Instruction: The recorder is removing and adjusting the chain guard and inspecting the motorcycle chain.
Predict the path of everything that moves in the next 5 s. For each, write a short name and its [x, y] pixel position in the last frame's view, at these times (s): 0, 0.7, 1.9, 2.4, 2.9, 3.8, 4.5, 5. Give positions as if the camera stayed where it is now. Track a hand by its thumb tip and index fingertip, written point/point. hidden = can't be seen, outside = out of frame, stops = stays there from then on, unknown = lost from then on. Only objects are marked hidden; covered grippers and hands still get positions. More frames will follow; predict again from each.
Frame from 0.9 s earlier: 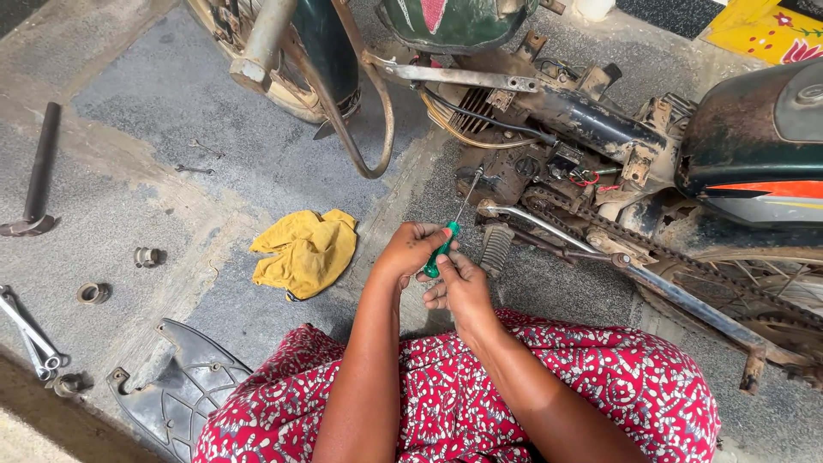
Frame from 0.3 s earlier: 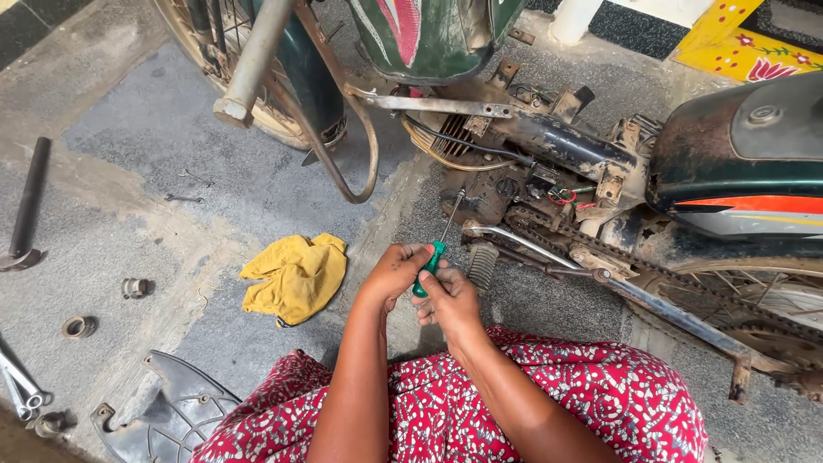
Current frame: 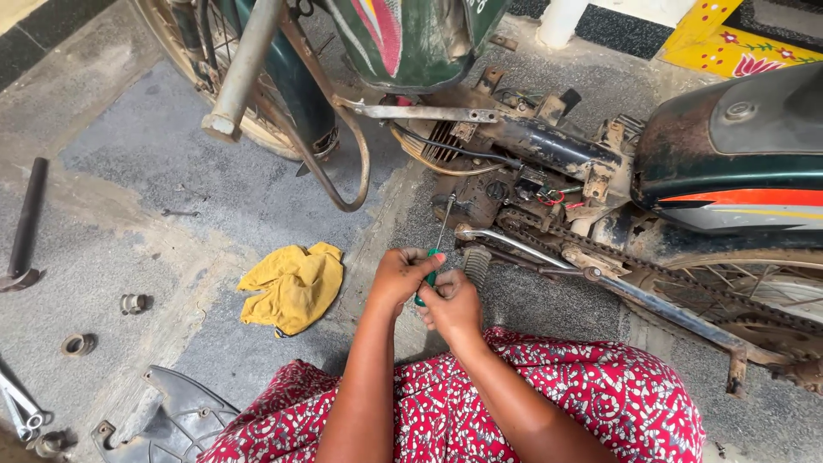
green-handled screwdriver: [433, 255] [439, 250] [443, 252] [445, 253] [448, 255] [450, 254] [452, 251] [695, 312]
left hand: [440, 257]/[436, 265] [441, 253]/[443, 255] [441, 251]/[444, 243] [445, 256]/[442, 241] [442, 257]/[449, 242] [449, 259]/[452, 243] [456, 255]/[456, 249] [499, 252]/[500, 233]
right hand: [420, 284]/[433, 284] [428, 283]/[431, 282] [426, 291]/[444, 268] [425, 294]/[446, 280] [443, 290]/[448, 267] [448, 283]/[450, 266] [443, 285]/[455, 271] [646, 345]/[647, 312]

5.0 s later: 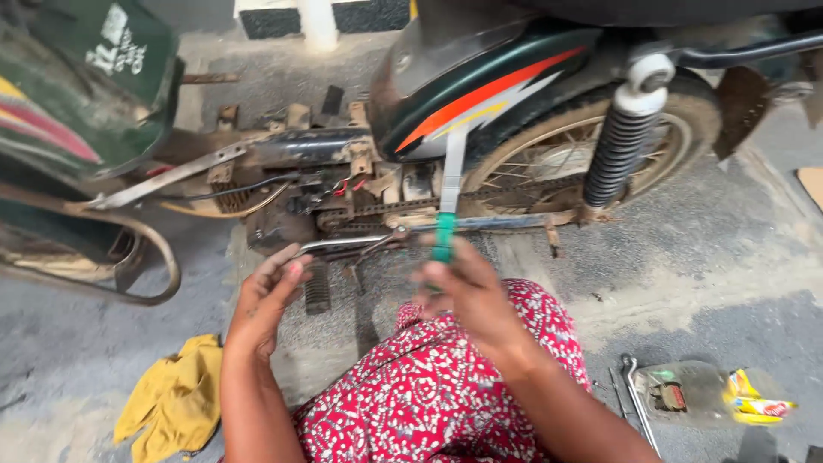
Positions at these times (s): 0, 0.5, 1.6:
green-handled screwdriver: [446, 221] [700, 265] hidden
left hand: [297, 267]/[296, 247] [266, 258]/[269, 250] [219, 263]/[225, 252]
right hand: [429, 270]/[422, 242] [663, 301]/[658, 274] unknown

